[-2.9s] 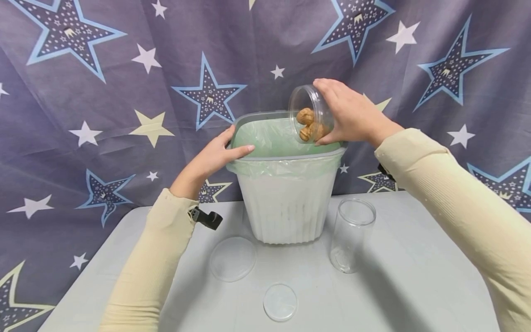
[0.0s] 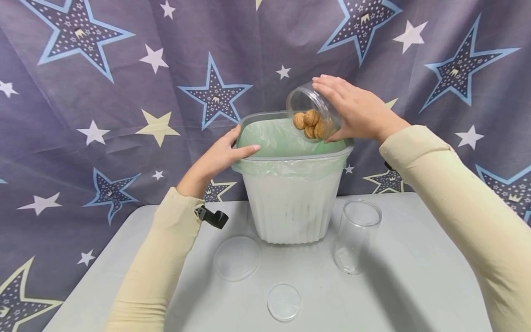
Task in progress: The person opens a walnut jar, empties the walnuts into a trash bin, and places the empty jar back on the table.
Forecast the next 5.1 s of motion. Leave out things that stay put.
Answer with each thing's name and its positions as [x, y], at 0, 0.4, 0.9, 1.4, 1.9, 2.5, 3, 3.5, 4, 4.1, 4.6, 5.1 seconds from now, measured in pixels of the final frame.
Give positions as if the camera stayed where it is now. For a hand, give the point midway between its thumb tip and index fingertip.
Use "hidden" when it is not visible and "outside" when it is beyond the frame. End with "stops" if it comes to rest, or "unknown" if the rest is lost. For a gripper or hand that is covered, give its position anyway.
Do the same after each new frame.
bunch of brown walnuts: [312, 124] [312, 125] [313, 125] [319, 121] [323, 121] [313, 127] [317, 127] [316, 130] [316, 130] [316, 128] [311, 125] [318, 127]

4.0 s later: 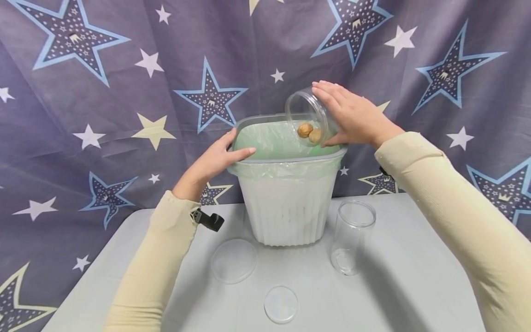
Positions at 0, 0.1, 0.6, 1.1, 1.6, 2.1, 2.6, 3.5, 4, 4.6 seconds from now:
wide clear plastic jar: [311, 117] [312, 115] [303, 115] [309, 113] [311, 115] [301, 119] [306, 112] [321, 101] [390, 98] [415, 169]
right hand: [313, 119] [311, 117] [306, 116] [308, 116] [312, 117] [303, 119] [307, 116] [323, 106] [389, 107] [414, 173]

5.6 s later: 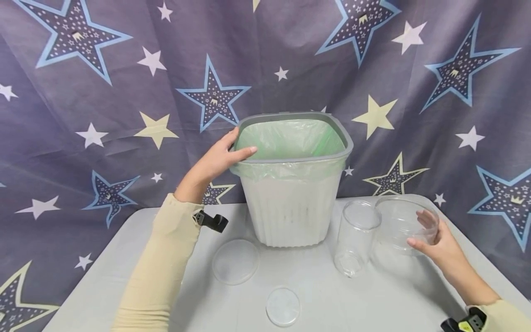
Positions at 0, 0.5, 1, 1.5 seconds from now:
wide clear plastic jar: [404, 227] [397, 243] [390, 243] [385, 245]
right hand: [408, 220] [397, 233] [392, 235] [390, 240]

